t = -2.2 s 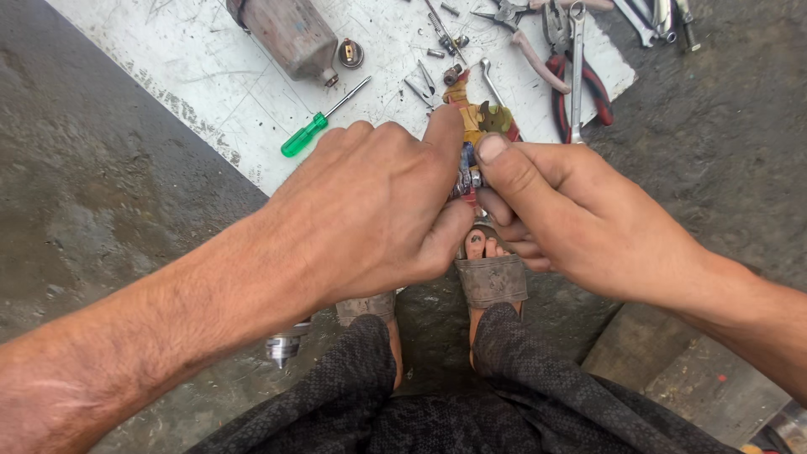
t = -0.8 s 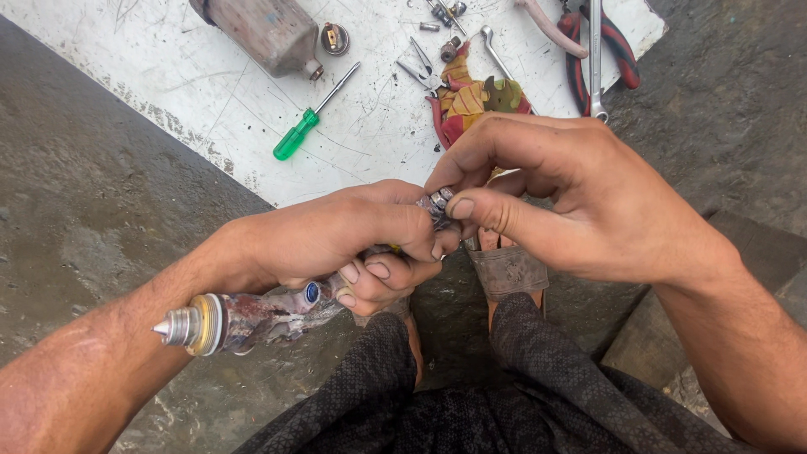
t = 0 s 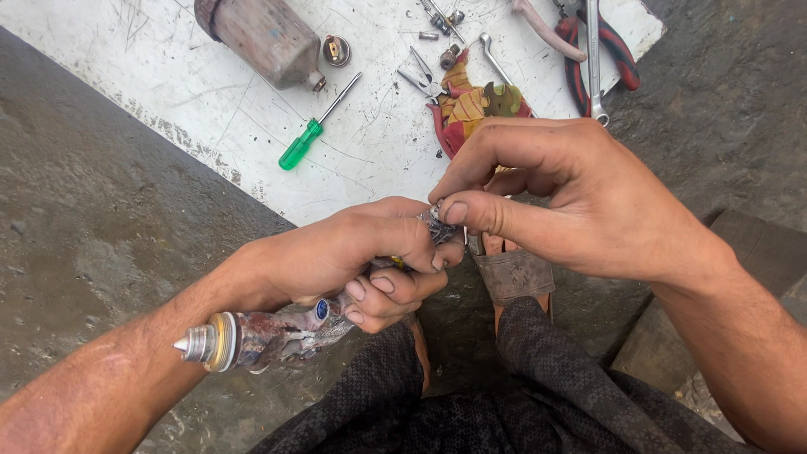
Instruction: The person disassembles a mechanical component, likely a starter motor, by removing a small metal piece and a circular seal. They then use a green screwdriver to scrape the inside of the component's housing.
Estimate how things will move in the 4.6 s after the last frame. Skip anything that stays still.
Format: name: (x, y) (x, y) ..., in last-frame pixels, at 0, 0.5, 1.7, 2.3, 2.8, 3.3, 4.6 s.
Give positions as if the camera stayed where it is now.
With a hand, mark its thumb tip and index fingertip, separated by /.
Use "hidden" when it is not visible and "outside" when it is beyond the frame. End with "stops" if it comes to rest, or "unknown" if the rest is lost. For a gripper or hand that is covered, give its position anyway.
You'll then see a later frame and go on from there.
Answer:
paint-stained spray gun body: (315, 315) (317, 315) (436, 140) (432, 87) (419, 67) (398, 86) (412, 98)
small metal valve fitting: (440, 213) (441, 216) hidden (487, 32) (473, 12) (479, 19) (478, 47)
left hand: (432, 266)/(422, 261) (435, 267)/(425, 262) (503, 143)/(490, 79) (504, 97)/(490, 19) (480, 76)/(467, 5) (491, 107)/(461, 16) (496, 105)/(476, 32)
right hand: (448, 211)/(445, 210) (455, 214)/(432, 207) (493, 75)/(499, 88) (503, 22)/(492, 13) outside (501, 11)/(481, 1) (500, 35)/(477, 25)

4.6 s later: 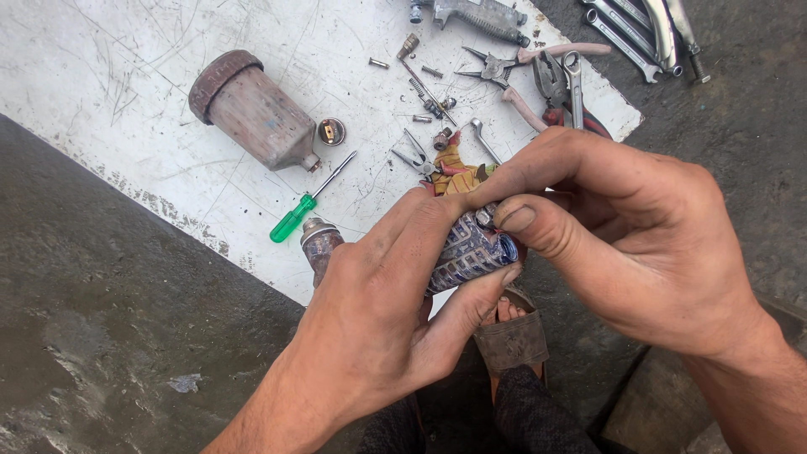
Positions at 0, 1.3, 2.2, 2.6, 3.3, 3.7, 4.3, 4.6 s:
paint-stained spray gun body: (422, 265) (409, 274) (381, 275) (381, 278) (379, 280) (381, 283) (385, 289) (389, 290)
small metal valve fitting: (487, 217) (491, 230) (502, 234) (510, 243) (503, 248) (508, 252) (513, 260) (514, 266)
left hand: (506, 278)/(485, 206) (504, 291)/(470, 201) (499, 280)/(474, 207) (507, 289)/(476, 218) (508, 294)/(478, 216) (509, 295)/(479, 219) (510, 302)/(483, 230) (518, 313)/(487, 228)
right hand: (510, 213)/(485, 193) (509, 227)/(490, 209) (524, 242)/(511, 229) (528, 250)/(510, 242) (515, 243)/(523, 245) (520, 246)/(519, 244) (535, 261)/(517, 248) (539, 267)/(526, 253)

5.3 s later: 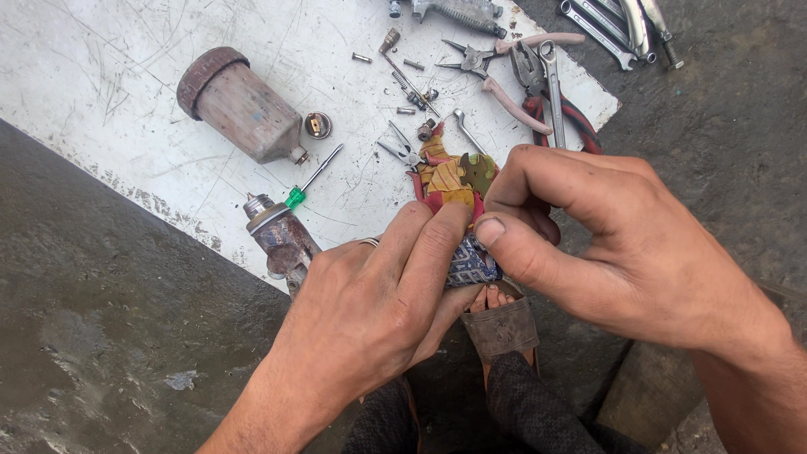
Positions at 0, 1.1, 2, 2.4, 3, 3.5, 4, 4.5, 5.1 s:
paint-stained spray gun body: (367, 265) (371, 272) (369, 273) (371, 274) (370, 279) (368, 281) (362, 280) stops
small metal valve fitting: (478, 236) hidden (486, 249) (490, 249) (494, 255) (498, 256) (493, 251) (491, 256) (491, 258)
left hand: (483, 283)/(459, 204) (499, 298)/(467, 219) (494, 293)/(462, 215) (496, 295)/(466, 208) (496, 300)/(470, 228) (494, 297)/(466, 217) (505, 300)/(466, 215) (500, 303)/(464, 233) (500, 312)/(460, 230)
right hand: (483, 227)/(515, 239) (486, 240)/(554, 266) (495, 242)/(525, 255) (499, 252)/(511, 260) (508, 261)/(537, 268) (513, 257)/(542, 265) (508, 250)/(551, 264) (501, 256)/(528, 267) (528, 241)/(530, 251)

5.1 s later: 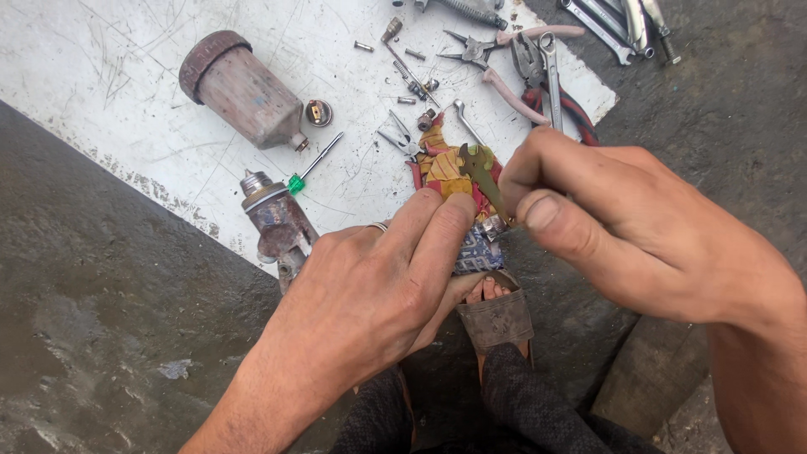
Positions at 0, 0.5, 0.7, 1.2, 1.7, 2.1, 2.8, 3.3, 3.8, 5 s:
paint-stained spray gun body: (363, 255) (360, 256) (360, 258) (358, 258) (361, 262) (357, 260) (367, 268) (378, 271) (439, 285) (455, 343)
small metal valve fitting: (493, 227) (485, 233) (482, 234) (479, 234) (492, 235) (486, 237) (495, 247) (493, 252) (485, 251) (487, 304)
left hand: (501, 283)/(463, 201) (498, 284)/(459, 204) (496, 286)/(454, 212) (491, 285)/(457, 217) (488, 289)/(460, 211) (478, 288)/(458, 210) (493, 295)/(465, 222) (491, 300)/(472, 216) (502, 315)/(496, 240) (453, 350)/(536, 355)
right hand: (530, 206)/(531, 222) (501, 251)/(506, 240) (494, 246)/(534, 249) (486, 237)/(525, 269) (511, 252)/(504, 245) (505, 260)/(504, 248) (514, 258)/(502, 228) (515, 252)/(505, 247) (502, 254)/(499, 240) (516, 299)/(463, 275)

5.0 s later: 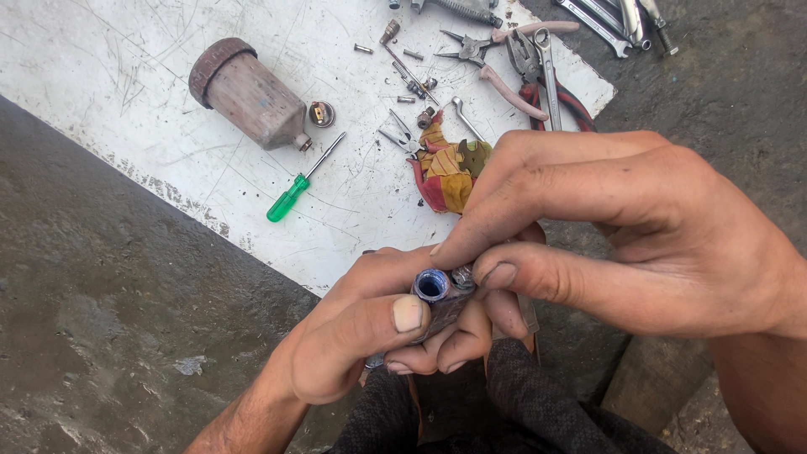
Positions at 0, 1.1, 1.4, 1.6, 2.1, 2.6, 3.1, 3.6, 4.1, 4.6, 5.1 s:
paint-stained spray gun body: (435, 313) (425, 331) (418, 340) (423, 327) (428, 319) (431, 320) (428, 328) (431, 330) stops
small metal valve fitting: (464, 276) (476, 310) (472, 324) (470, 304) (470, 262) (471, 261) (467, 267) (472, 273) (473, 266) stops
left hand: (424, 308)/(516, 329) (433, 362)/(505, 337) (427, 376)/(483, 356) (422, 354)/(498, 334) (419, 294)/(482, 331) (424, 290)/(488, 325) (422, 302)/(486, 330) (430, 305)/(484, 333) (432, 307)/(486, 336) (429, 301)/(497, 319) (437, 309)/(489, 337)
right hand: (490, 269)/(443, 250) (501, 279)/(465, 261) (503, 286)/(465, 273) (502, 294)/(464, 280) (490, 256)/(463, 239) (491, 258)/(466, 239) (485, 271)/(462, 251) (495, 271)/(460, 250) (517, 266)/(455, 225) (510, 275)/(447, 231) (518, 286)/(468, 229)

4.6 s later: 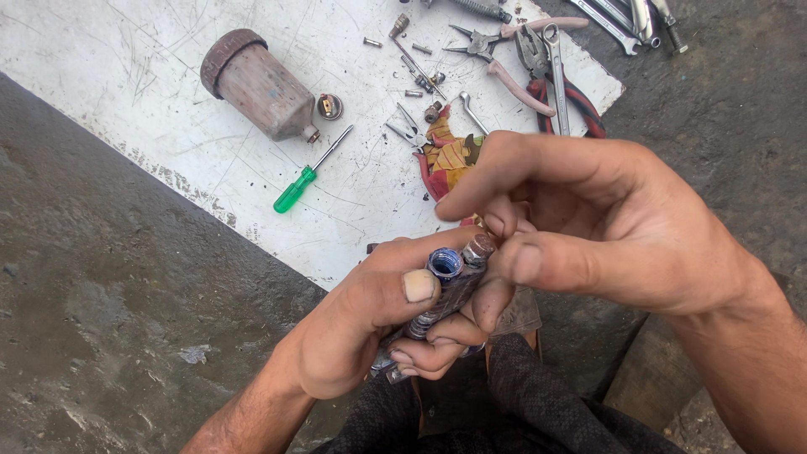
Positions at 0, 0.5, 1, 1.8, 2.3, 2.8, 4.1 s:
paint-stained spray gun body: (436, 310) (439, 311) (437, 309) (448, 312) (451, 315) (444, 301) (391, 282)
small metal valve fitting: (479, 248) (482, 250) (478, 249) (485, 265) (485, 271) (481, 272) (491, 265)
left hand: (434, 279)/(500, 303) (442, 284)/(492, 318) (435, 281)/(503, 287) (442, 305)/(498, 327) (439, 317)/(510, 319) (440, 331)/(495, 316) (484, 330)/(463, 253)
right hand: (514, 256)/(453, 216) (522, 266)/(473, 213) (490, 264)/(486, 230) (529, 288)/(478, 225) (504, 293)/(494, 246) (530, 295)/(476, 236) (525, 283)/(480, 239)

